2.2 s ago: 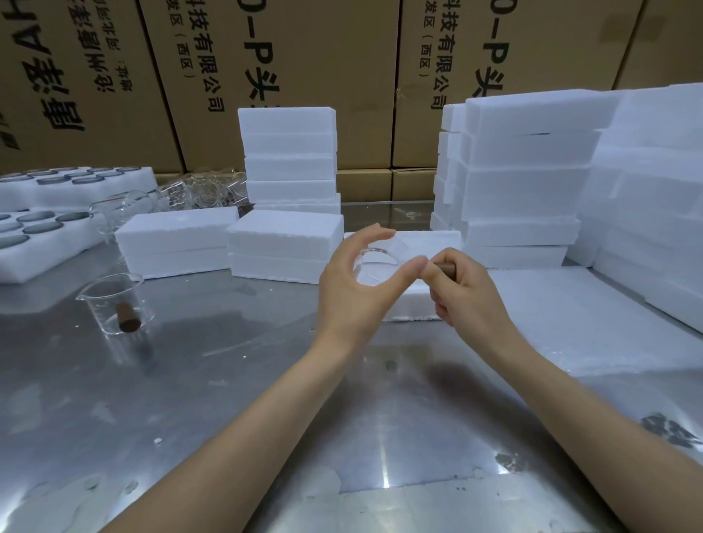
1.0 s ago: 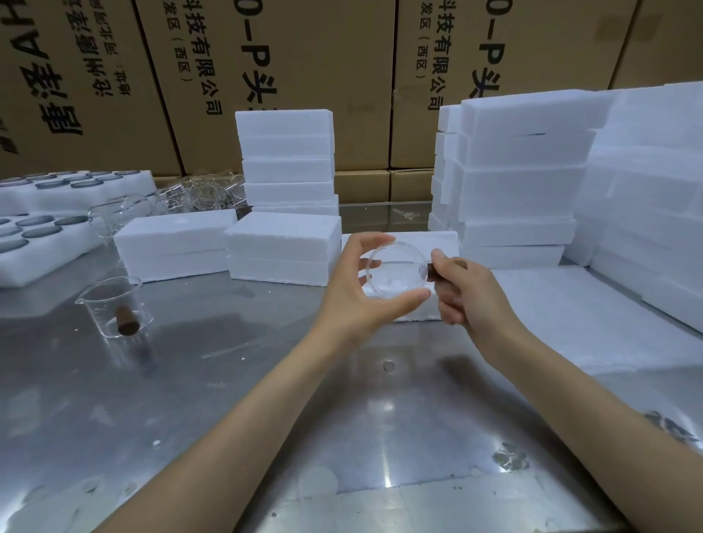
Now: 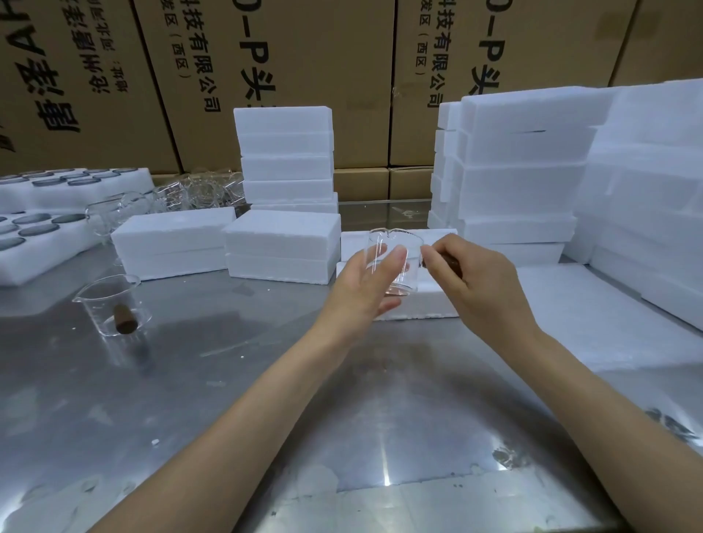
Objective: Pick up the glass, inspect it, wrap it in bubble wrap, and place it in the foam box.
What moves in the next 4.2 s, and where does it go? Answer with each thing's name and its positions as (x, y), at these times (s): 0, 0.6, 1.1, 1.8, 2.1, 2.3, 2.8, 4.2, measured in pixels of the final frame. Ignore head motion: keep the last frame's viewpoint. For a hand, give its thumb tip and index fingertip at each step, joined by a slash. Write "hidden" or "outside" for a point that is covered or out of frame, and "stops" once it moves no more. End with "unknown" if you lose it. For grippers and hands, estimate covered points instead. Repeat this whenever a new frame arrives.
glass cup with wooden handle: (393, 262) (392, 254) (382, 248) (389, 248) (406, 234) (412, 232) (414, 252) (403, 232)
left hand: (403, 246)/(394, 241) (413, 243)/(388, 227) (395, 247)/(378, 226) (394, 267)/(374, 206) (415, 271)/(370, 191) (411, 267)/(371, 196) (392, 273)/(397, 216) (417, 272)/(368, 201)
right hand: (426, 246)/(429, 271) (445, 256)/(486, 281) (399, 258)/(391, 256) (408, 257)/(407, 249) (414, 248)/(405, 252) (433, 241)/(407, 247) (403, 261)/(418, 244) (435, 238)/(402, 245)

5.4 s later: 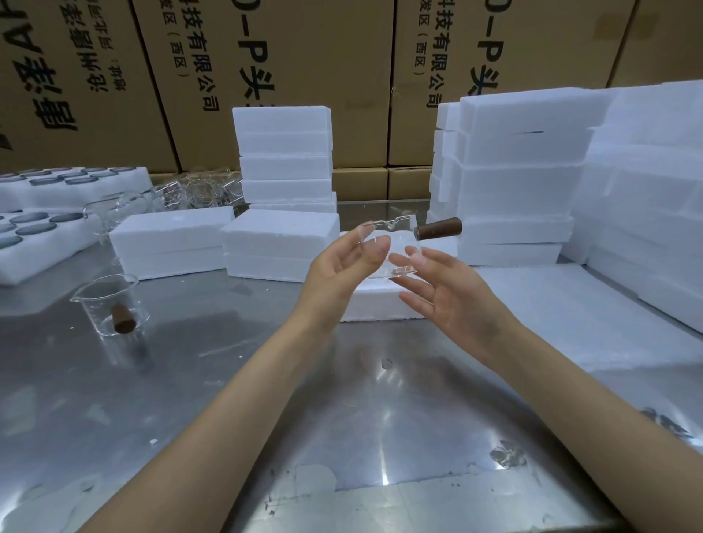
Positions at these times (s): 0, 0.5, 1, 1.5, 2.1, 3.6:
glass cup with wooden handle: (388, 246) (397, 298) (395, 311) (394, 306) (400, 311) (400, 311)
bubble wrap bag: hidden hidden hidden hidden (493, 321) (348, 259)
left hand: (391, 244)/(383, 227) (398, 307)/(390, 264) (395, 326)/(394, 276) (398, 316)/(389, 263) (481, 331)/(460, 300) (320, 239)/(314, 251)
right hand: (414, 255)/(401, 248) (446, 254)/(454, 277) (445, 278)/(448, 296) (518, 301)/(524, 301) (480, 223)/(484, 245) (428, 278)/(440, 289)

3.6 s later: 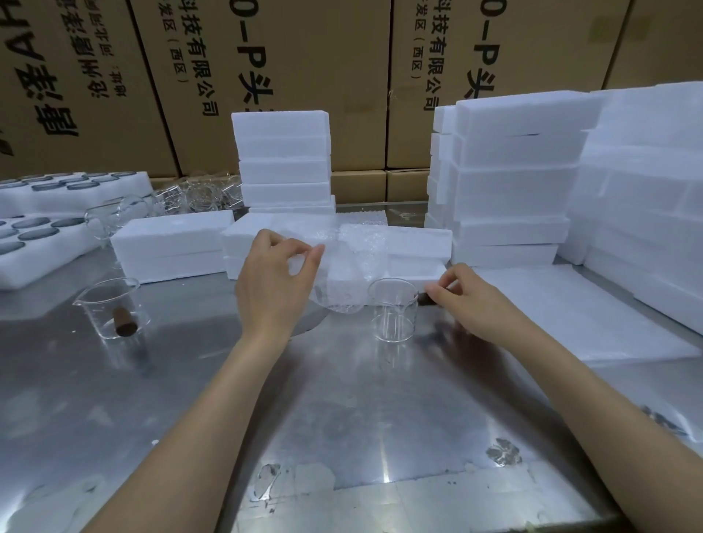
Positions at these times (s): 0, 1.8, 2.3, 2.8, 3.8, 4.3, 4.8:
glass cup with wooden handle: (393, 310) (382, 264) (377, 262) (387, 251) (356, 263) (335, 254) (369, 272)
bubble wrap bag: (346, 262) (401, 269) (405, 297) (420, 280) (389, 261) (374, 203) (409, 222)
left hand: (319, 242)/(313, 254) (385, 233)/(387, 198) (318, 218)/(357, 229) (336, 231)/(379, 242) (338, 242)/(344, 251) (320, 228)/(355, 264) (365, 247)/(378, 278)
right hand: (426, 280)/(437, 291) (417, 269)/(416, 259) (422, 279)/(415, 279) (433, 278)/(419, 272) (433, 238)/(415, 241) (404, 274)/(425, 226) (454, 228)/(453, 236)

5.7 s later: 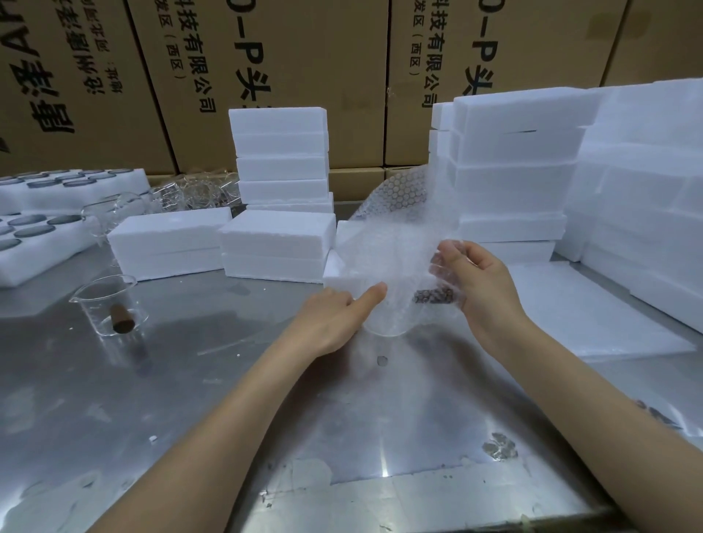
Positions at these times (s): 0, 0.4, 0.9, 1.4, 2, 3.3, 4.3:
glass cup with wooden handle: (388, 308) (391, 307) (388, 307) (396, 308) (393, 304) (390, 303) (394, 258)
bubble wrap bag: (401, 251) (409, 265) (390, 288) (398, 304) (391, 296) (394, 297) (396, 256)
white foam box base: (341, 273) (341, 273) (341, 273) (341, 273) (341, 273) (379, 270) (398, 295)
left hand: (382, 283)/(349, 322) (380, 285)/(379, 308) (388, 281)/(407, 298) (392, 294)/(400, 292) (406, 296)/(376, 269) (350, 286)/(350, 267) (367, 293)/(360, 302)
right hand: (439, 242)/(437, 247) (429, 246)/(423, 254) (410, 284)/(395, 282) (409, 274)/(400, 294) (405, 277)/(382, 284) (435, 264)/(440, 287) (447, 243)/(440, 252)

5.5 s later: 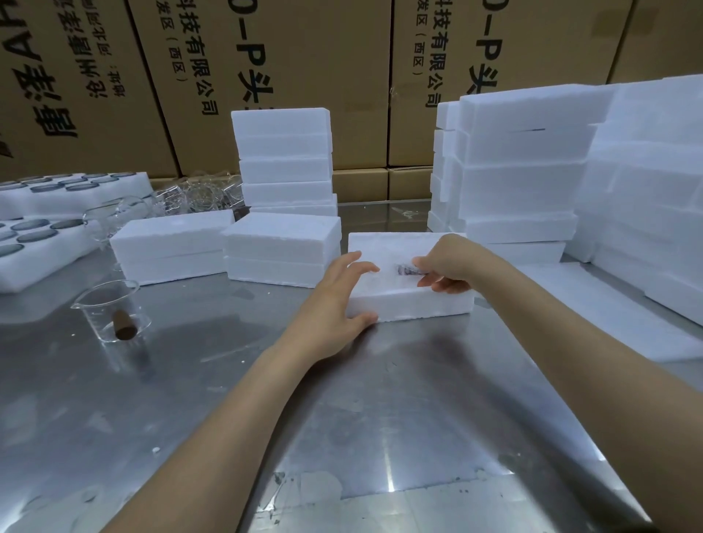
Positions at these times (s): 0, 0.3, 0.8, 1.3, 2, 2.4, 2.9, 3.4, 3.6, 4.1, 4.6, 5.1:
white foam box base: (409, 297) (407, 296) (409, 296) (409, 294) (401, 304) (405, 305) (407, 304) (405, 306) (406, 304) (405, 299) (392, 285) (375, 271)
white foam box lid: (395, 244) (395, 244) (396, 244) (408, 179) (391, 251) (399, 253) (401, 259) (402, 262) (401, 259) (402, 253) (390, 239) (379, 232)
left hand: (376, 311)/(380, 268) (376, 312)/(380, 260) (373, 310)/(381, 269) (377, 312)/(381, 258) (378, 279)/(355, 234) (356, 248)/(354, 225) (342, 237)/(343, 231) (338, 249)/(339, 236) (338, 249)/(355, 277) (339, 241)/(361, 270) (383, 261)/(367, 221) (349, 279)/(336, 217)
right hand: (413, 259)/(423, 272) (424, 243)/(429, 265) (444, 259)/(436, 222) (450, 226)/(464, 190) (444, 281)/(439, 245) (453, 241)/(449, 225) (462, 231)/(451, 225) (454, 243)/(456, 230) (455, 245)/(457, 233) (466, 247)/(452, 244) (403, 281)/(416, 232) (394, 264)/(403, 224)

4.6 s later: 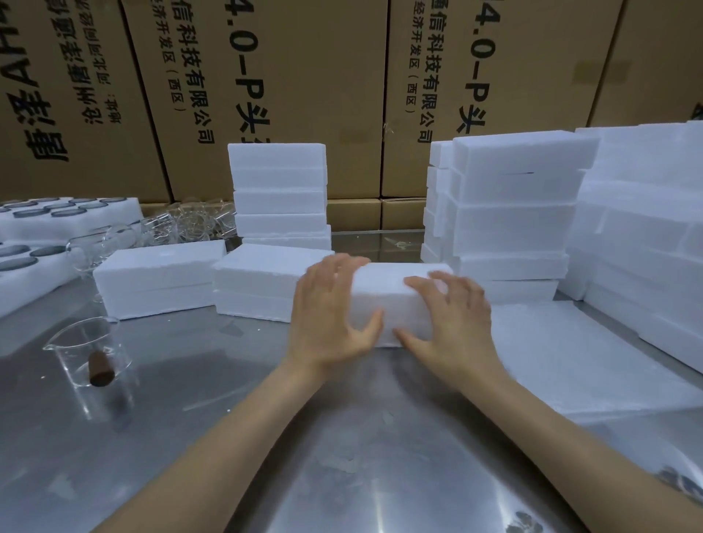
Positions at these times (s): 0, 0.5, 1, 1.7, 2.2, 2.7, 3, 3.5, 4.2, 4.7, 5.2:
white foam box base: (390, 332) (371, 314) (364, 294) (364, 270) (361, 262) (369, 258) stops
white foam box lid: (390, 289) (375, 276) (370, 261) (369, 244) (368, 238) stops
white foam box lid: (277, 155) (277, 155) (277, 155) (277, 155) (277, 155) (277, 155) (277, 155) (305, 136) (402, 276) (406, 320) (397, 287)
white foam box base: (278, 177) (278, 177) (278, 177) (278, 177) (278, 177) (278, 177) (279, 176) (304, 163) (401, 316) (408, 364) (408, 364)
left hand: (379, 302)/(363, 260) (343, 316)/(331, 252) (334, 297)/(317, 253) (326, 289)/(314, 254) (332, 290)/(317, 259) (235, 186)/(208, 174) (251, 192)/(230, 179) (266, 181)/(263, 154) (337, 359)/(337, 303) (331, 390)/(327, 342) (351, 306)/(324, 265)
right hand: (398, 321)/(412, 271) (390, 301)/(398, 261) (385, 282)/(393, 248) (391, 259)/(393, 234) (383, 263)/(386, 226) (334, 199)/(349, 175) (315, 188)/(327, 163) (346, 187)/(368, 158) (456, 337)/(467, 295) (474, 375)/(479, 322) (464, 319)/(451, 270)

